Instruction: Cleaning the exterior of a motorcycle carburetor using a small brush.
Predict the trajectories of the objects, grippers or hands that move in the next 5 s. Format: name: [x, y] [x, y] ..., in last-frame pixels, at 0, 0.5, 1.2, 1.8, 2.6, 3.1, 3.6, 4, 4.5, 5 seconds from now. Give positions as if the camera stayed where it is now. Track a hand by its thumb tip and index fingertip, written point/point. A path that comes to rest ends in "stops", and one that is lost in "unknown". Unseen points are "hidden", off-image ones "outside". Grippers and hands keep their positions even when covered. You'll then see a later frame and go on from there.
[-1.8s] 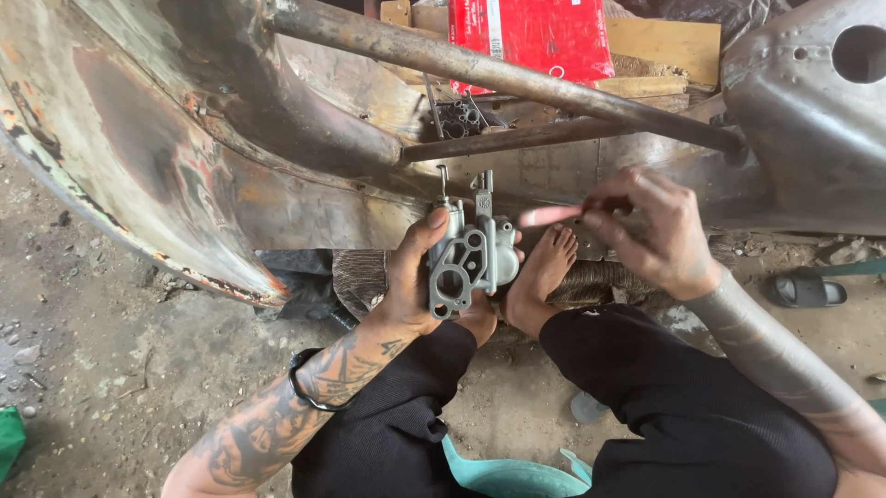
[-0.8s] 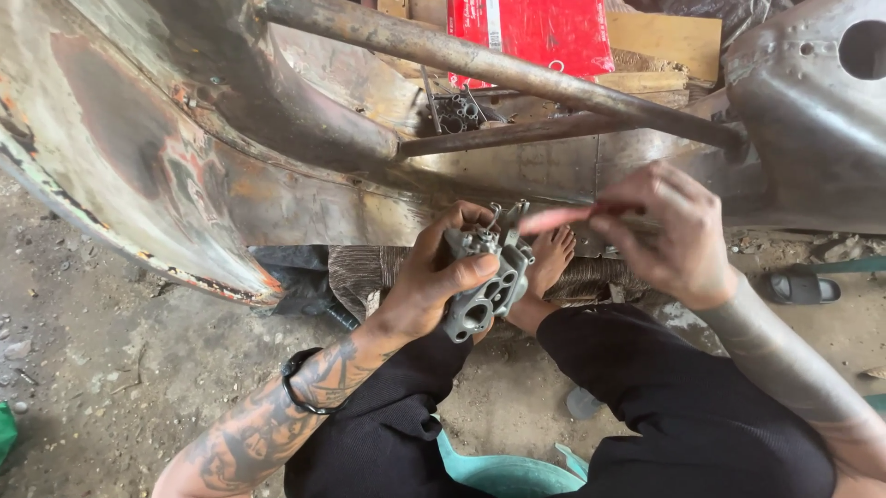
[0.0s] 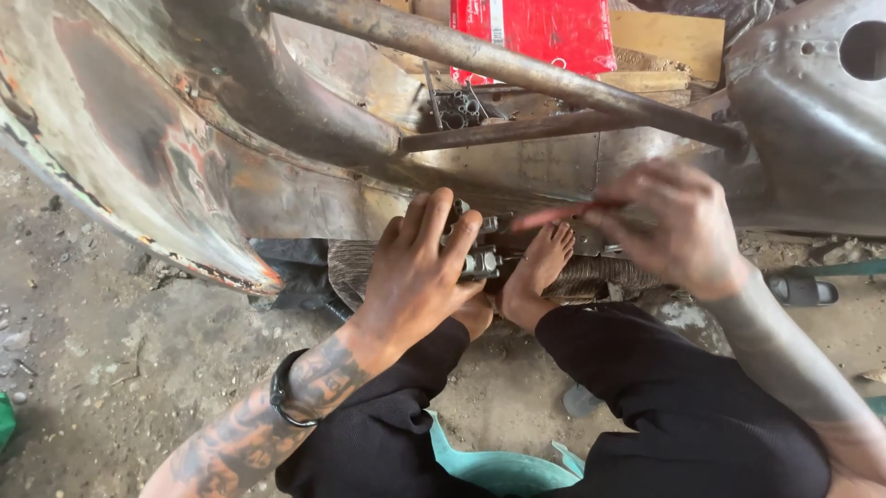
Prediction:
gray metal carburetor: [471, 243] [476, 258] [499, 274] [506, 297] [497, 313] [487, 297] [491, 291] [487, 288] [498, 311] [499, 307]
red toothbrush: [573, 210] [564, 230] [562, 250] [579, 221] [562, 239] [584, 262] [533, 302] [578, 295] [573, 278] [576, 269]
left hand: [484, 281]/[470, 217] [458, 248]/[478, 228] [497, 282]/[499, 297] [489, 297]/[494, 332] [491, 352]/[503, 379] [493, 339]/[507, 337] [485, 332]/[487, 326] [483, 327]/[481, 319] [489, 332]/[476, 339] [489, 332]/[475, 333]
right hand: [601, 202]/[609, 193] [588, 221]/[598, 203] [586, 242]/[583, 226] [595, 223]/[597, 211] [578, 238]/[578, 235] [601, 272]/[599, 240] [578, 313]/[560, 303] [610, 294]/[594, 277] [598, 271]/[579, 260] [599, 263]/[587, 252]

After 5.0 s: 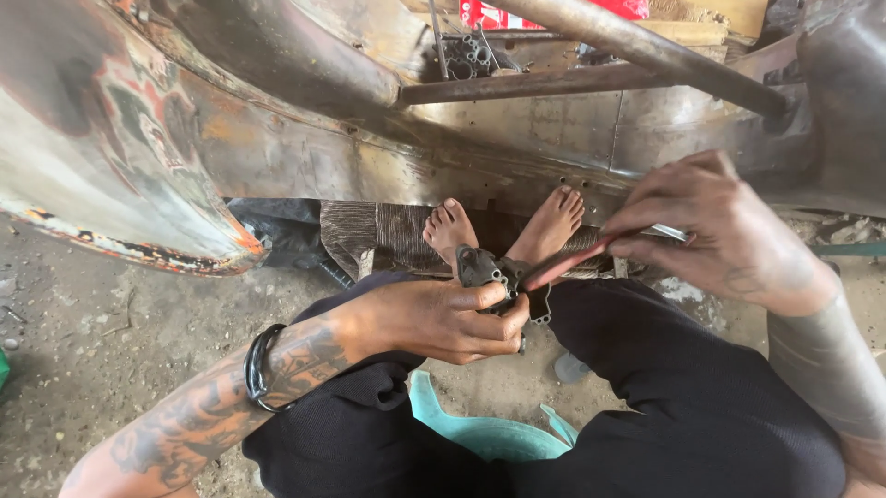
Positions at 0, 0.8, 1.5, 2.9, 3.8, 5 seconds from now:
gray metal carburetor: [504, 285] [512, 291] [576, 321] [517, 482] [494, 425] [475, 413]
red toothbrush: [592, 249] [573, 243] [681, 141] outside [554, 472] [536, 432]
left hand: [491, 311]/[475, 310] [501, 321]/[480, 324] [572, 371]/[566, 352] [516, 480]/[521, 437] [475, 398]/[482, 385] [479, 419]/[465, 379]
right hand: [620, 245]/[607, 231] [603, 231]/[591, 212] [705, 160]/[702, 149] outside [564, 474]/[561, 473] [549, 447]/[566, 465]

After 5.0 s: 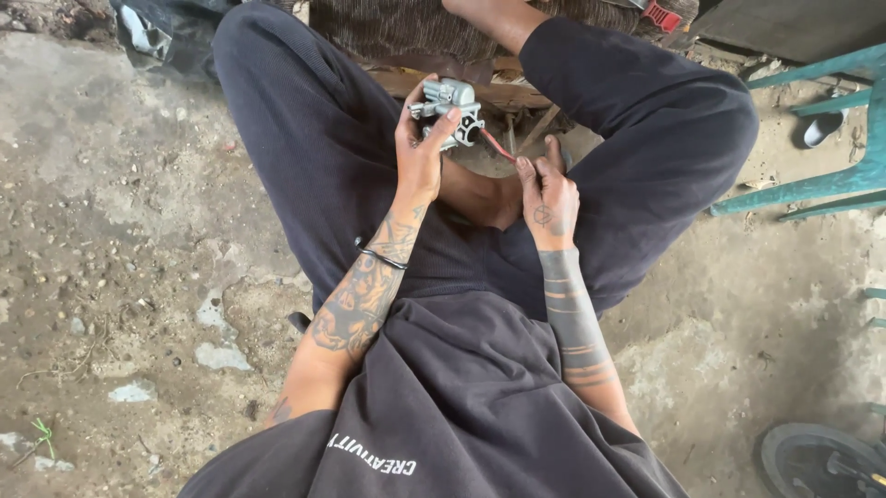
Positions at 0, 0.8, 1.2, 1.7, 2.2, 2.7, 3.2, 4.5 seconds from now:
gray metal carburetor: [448, 112] [455, 117] [447, 118] [449, 115] [448, 115] [448, 118] [461, 123] [466, 138]
red toothbrush: [507, 154] [514, 155] [503, 161] [500, 165] [491, 161] [492, 170] [521, 145] [516, 154]
left hand: [455, 109]/[437, 77] [473, 120]/[453, 84] [464, 115]/[443, 84] [472, 119]/[447, 83] [468, 118]/[445, 84] [461, 115]/[441, 83] [463, 112]/[451, 88] [463, 113]/[459, 98]
right hand: [519, 162]/[533, 185] [518, 160]/[533, 162] [512, 165]/[526, 179] [502, 178]/[516, 183] [502, 175]/[506, 185] [506, 174]/[501, 195] [518, 162]/[520, 170] [518, 164]/[517, 162]

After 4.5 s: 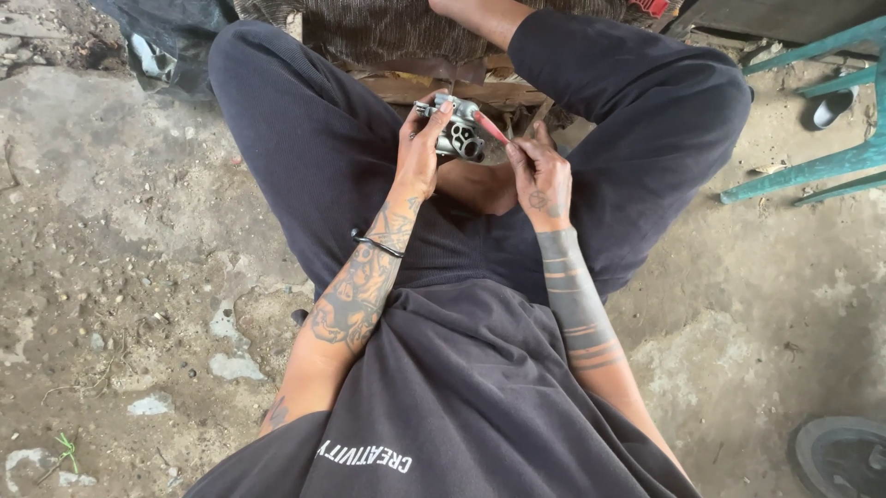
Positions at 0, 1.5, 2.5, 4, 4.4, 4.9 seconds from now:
gray metal carburetor: [454, 129] [439, 114] [430, 114] [432, 114] stops
left hand: [449, 103]/[446, 91] [424, 92]/[424, 80] [413, 94]/[417, 82] [417, 94]/[419, 83] stops

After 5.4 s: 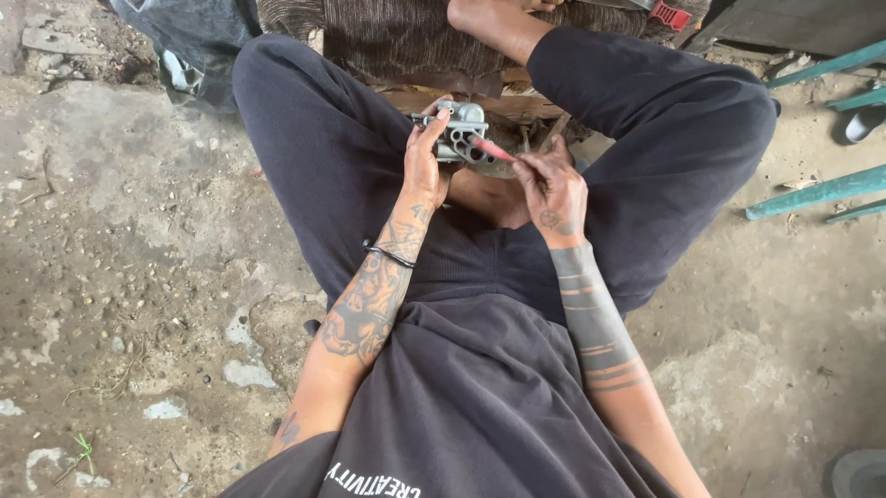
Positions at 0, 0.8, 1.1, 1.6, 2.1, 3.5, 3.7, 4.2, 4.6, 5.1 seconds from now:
gray metal carburetor: [457, 133] [457, 133] [459, 132] [459, 135] [452, 136] [493, 144] [518, 155] [506, 154] [505, 154] [501, 180]
red toothbrush: [508, 158] [502, 155] [488, 161] [500, 155] [521, 145] [543, 150] [600, 152] [566, 149] [605, 134] [663, 128]
left hand: [446, 111]/[449, 97] [447, 110]/[450, 98] [450, 111]/[452, 98] [451, 114]/[454, 101] [432, 110]/[448, 112] [482, 118]/[483, 101] [508, 127]/[508, 110] [494, 128]/[494, 118] [487, 123]/[497, 110] [486, 153]/[486, 139]
right hand: [509, 163]/[513, 158] [507, 163]/[510, 154] [494, 164]/[497, 155] [507, 160]/[510, 152] [526, 155]/[527, 153] [560, 150]/[564, 152] [607, 148]/[603, 149] [573, 142]/[575, 144] [604, 136]/[613, 136] [669, 126]/[675, 129]

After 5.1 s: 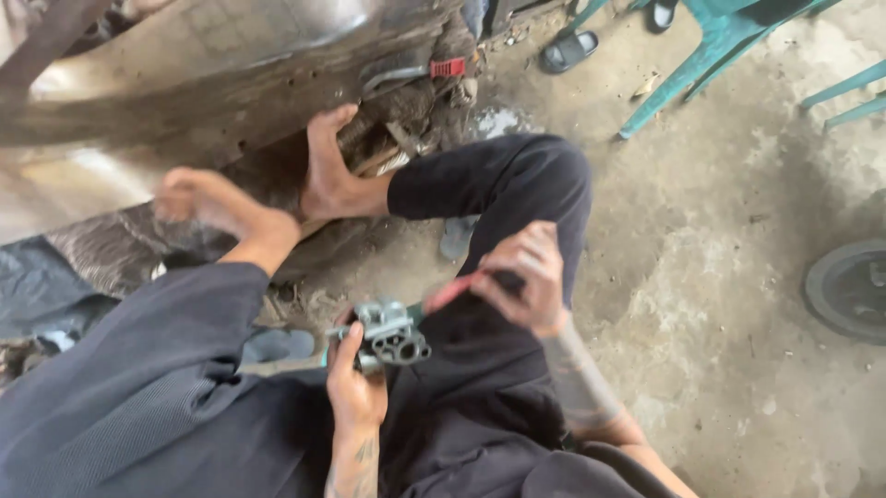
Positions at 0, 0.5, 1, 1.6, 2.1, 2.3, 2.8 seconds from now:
gray metal carburetor: [383, 338] [296, 329] [181, 163] [147, 89] [44, 89] [19, 97] [52, 124]
red toothbrush: [467, 282] [374, 264] [206, 89] outside [149, 14] [156, 2] [129, 47]
left hand: [356, 329]/[351, 309] [295, 322]/[290, 289] [164, 144]/[167, 115] [124, 66]/[142, 61] [1, 70]/[15, 43] outside [16, 90]/[37, 75]
right hand: [468, 284]/[477, 273] [379, 264]/[390, 232] [197, 81]/[219, 41] [204, 10]/outside [135, 15]/outside [156, 20]/outside [121, 49]/[143, 9]

